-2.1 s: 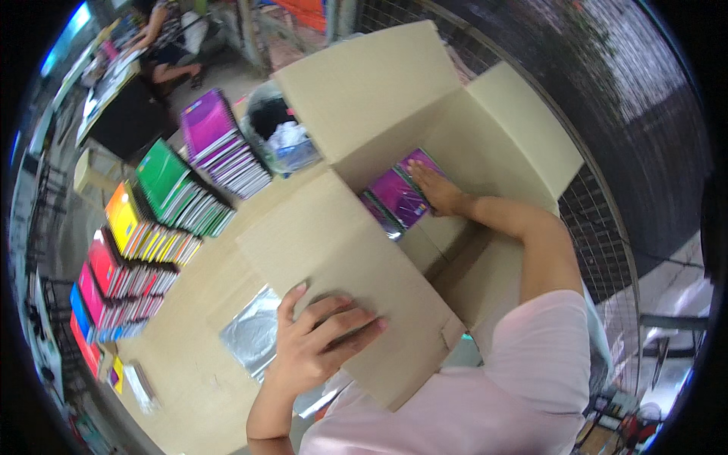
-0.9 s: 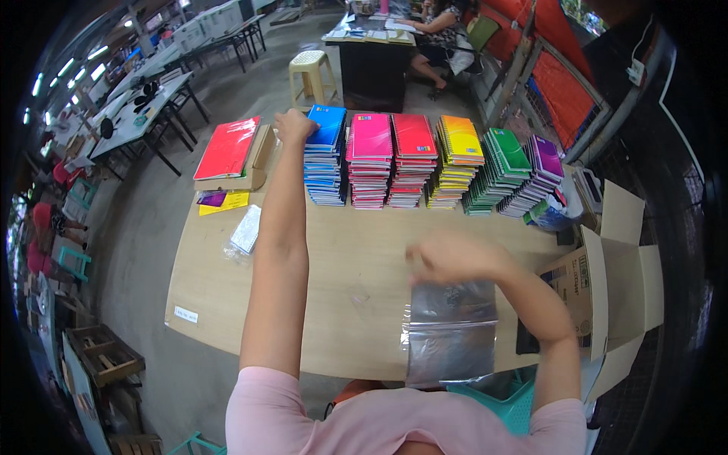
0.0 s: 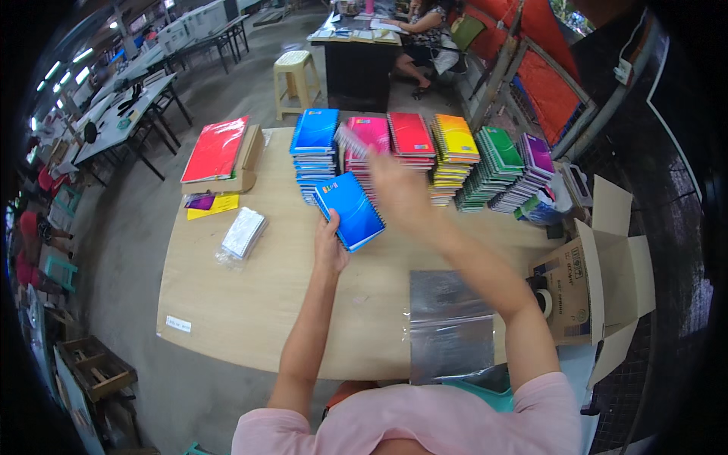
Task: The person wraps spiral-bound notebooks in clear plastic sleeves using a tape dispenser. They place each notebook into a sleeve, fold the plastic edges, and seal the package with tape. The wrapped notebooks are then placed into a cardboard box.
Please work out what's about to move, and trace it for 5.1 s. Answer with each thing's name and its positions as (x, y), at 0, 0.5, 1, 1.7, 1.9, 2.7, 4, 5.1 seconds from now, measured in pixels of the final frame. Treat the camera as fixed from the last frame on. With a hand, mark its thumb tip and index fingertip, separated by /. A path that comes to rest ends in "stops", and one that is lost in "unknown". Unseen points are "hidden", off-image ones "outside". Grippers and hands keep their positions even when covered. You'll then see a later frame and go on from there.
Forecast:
bundle of spiral notebooks with blue outer cover: (349, 212) (384, 230) (422, 232) (420, 243) (408, 232) (406, 242) (444, 265) (505, 366)
left hand: (328, 207)/(341, 194) (364, 227)/(371, 218) (406, 227)/(409, 219) (393, 235)/(412, 228) (393, 240)/(403, 232) (395, 237)/(401, 230) (438, 259)/(440, 250) (472, 368)/(494, 353)
right hand: (378, 180)/(370, 154) (495, 132)/(505, 133) (504, 153)/(509, 143) (447, 232)/(441, 207) (423, 255)/(415, 237) (439, 218)/(433, 204) (540, 152)/(541, 153) (517, 358)/(499, 344)

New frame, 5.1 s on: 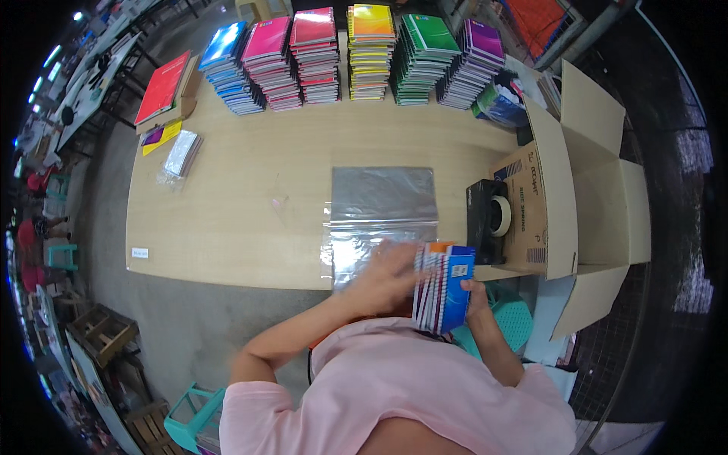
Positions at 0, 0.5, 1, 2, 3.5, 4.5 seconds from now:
bundle of spiral notebooks with blue outer cover: (442, 287) (428, 239) (450, 241) (412, 256) (392, 219) (392, 213)
clear plastic wrapping sheet: (375, 247) (381, 248) (381, 252) (374, 236) (380, 228) (380, 228)
left hand: (397, 283)/(419, 265) (374, 271)/(375, 226) (380, 286)/(390, 237) (367, 238)/(377, 214) (386, 242)/(363, 203) (349, 228)/(351, 200)
right hand: (459, 279)/(442, 258) (444, 239)/(425, 225) (470, 246)/(455, 223) (427, 254)/(411, 239) (382, 245)/(406, 205) (401, 179)/(380, 194)

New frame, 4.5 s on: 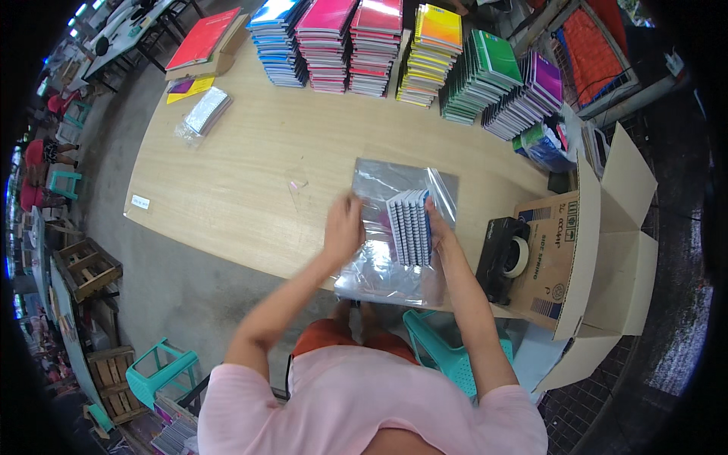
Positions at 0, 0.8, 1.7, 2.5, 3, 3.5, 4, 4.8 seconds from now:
bundle of spiral notebooks with blue outer cover: (411, 227) (400, 235) stops
clear plastic wrapping sheet: (395, 239) (394, 243) (393, 247) (402, 246) (398, 237) (401, 220) (403, 221) (399, 231)
left hand: (362, 232)/(372, 204) (373, 293)/(369, 254) (369, 299)/(371, 289) (396, 276)/(406, 255) (407, 279)/(415, 250) (407, 276)/(415, 244) (407, 272)/(412, 239) (407, 271)/(415, 236)
right hand: (427, 195)/(401, 204) (380, 230)/(390, 210) (382, 226)/(399, 194) (440, 235)/(442, 235) (426, 198)/(427, 197) (416, 182)/(418, 178) (417, 180)/(412, 178) (406, 210)/(407, 209)

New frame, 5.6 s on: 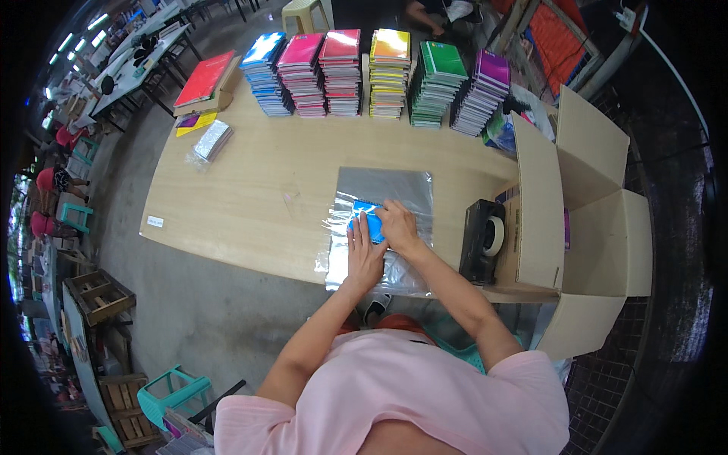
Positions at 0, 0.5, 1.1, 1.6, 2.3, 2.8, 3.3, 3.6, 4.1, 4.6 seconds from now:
bundle of spiral notebooks with blue outer cover: (375, 224) (380, 222) (380, 221) (377, 225) (380, 223) (378, 224) (380, 225) (383, 223) (378, 226) (388, 232)
clear plastic wrapping sheet: (375, 224) (379, 224) (380, 223) (376, 227) (381, 226) (378, 226) (380, 226) (382, 225) (378, 226) (388, 232)
left hand: (379, 256)/(391, 232) (384, 247)/(380, 220) (359, 248)/(372, 222) (374, 249)/(390, 228) (376, 251)/(392, 229) (381, 261)/(391, 231) (384, 267)/(393, 231) (385, 264)/(395, 229) (380, 247)/(368, 231) (385, 262)/(362, 216)
right hand: (384, 220)/(377, 213) (382, 222)/(379, 221) (383, 242)/(380, 216) (417, 257)/(423, 245) (494, 274)/(496, 274) (403, 238)/(425, 201) (376, 232)/(382, 182) (380, 221)/(395, 185) (372, 226)/(384, 197) (374, 252)/(399, 213)

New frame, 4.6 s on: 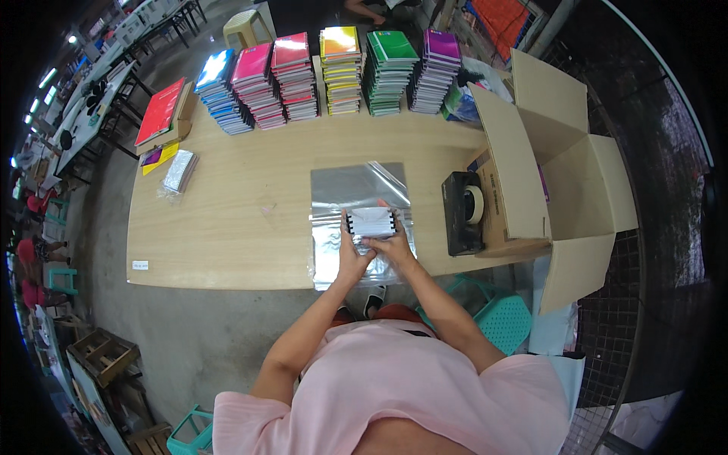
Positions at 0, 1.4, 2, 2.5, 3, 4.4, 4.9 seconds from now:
left hand: (374, 252)/(342, 213) (369, 253)/(374, 223) (375, 239)/(365, 232) (375, 229)/(361, 214) (364, 232)/(364, 226) (372, 234)/(370, 193) (358, 246)/(354, 209)
right hand: (362, 245)/(378, 202) (374, 231)/(382, 178) (374, 225)/(378, 179) (377, 209)/(376, 202) (468, 242)/(471, 238) (376, 236)/(383, 251) (374, 244)/(390, 214)

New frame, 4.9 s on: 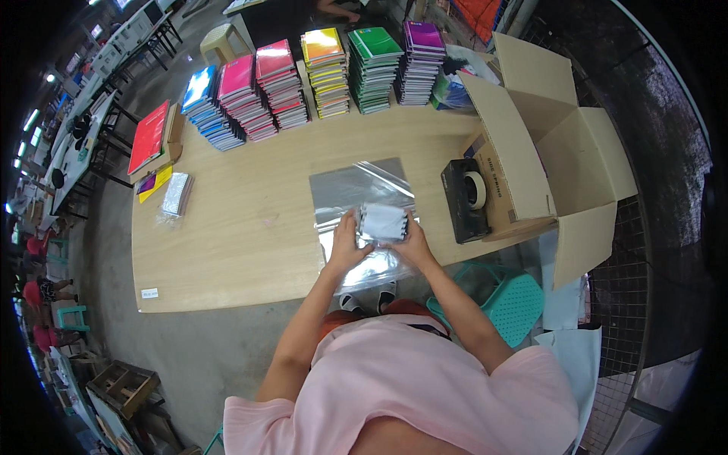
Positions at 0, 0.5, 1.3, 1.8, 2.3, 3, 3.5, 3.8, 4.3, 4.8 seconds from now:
left hand: (366, 246)/(357, 209) (362, 243)/(362, 235) (382, 241)/(346, 208) (368, 249)/(366, 221) (367, 259)/(381, 224) (378, 253)/(391, 227) (386, 233)/(381, 225) (388, 228)/(379, 219) (384, 228)/(383, 215) (381, 226)/(382, 218)
right hand: (381, 241)/(393, 210) (413, 227)/(400, 217) (388, 252)/(403, 197) (408, 222)/(398, 215) (411, 218)/(404, 213) (384, 221)/(384, 173) (396, 197)/(404, 164) (383, 202)/(380, 201) (390, 236)/(385, 225) (481, 221)/(487, 223)

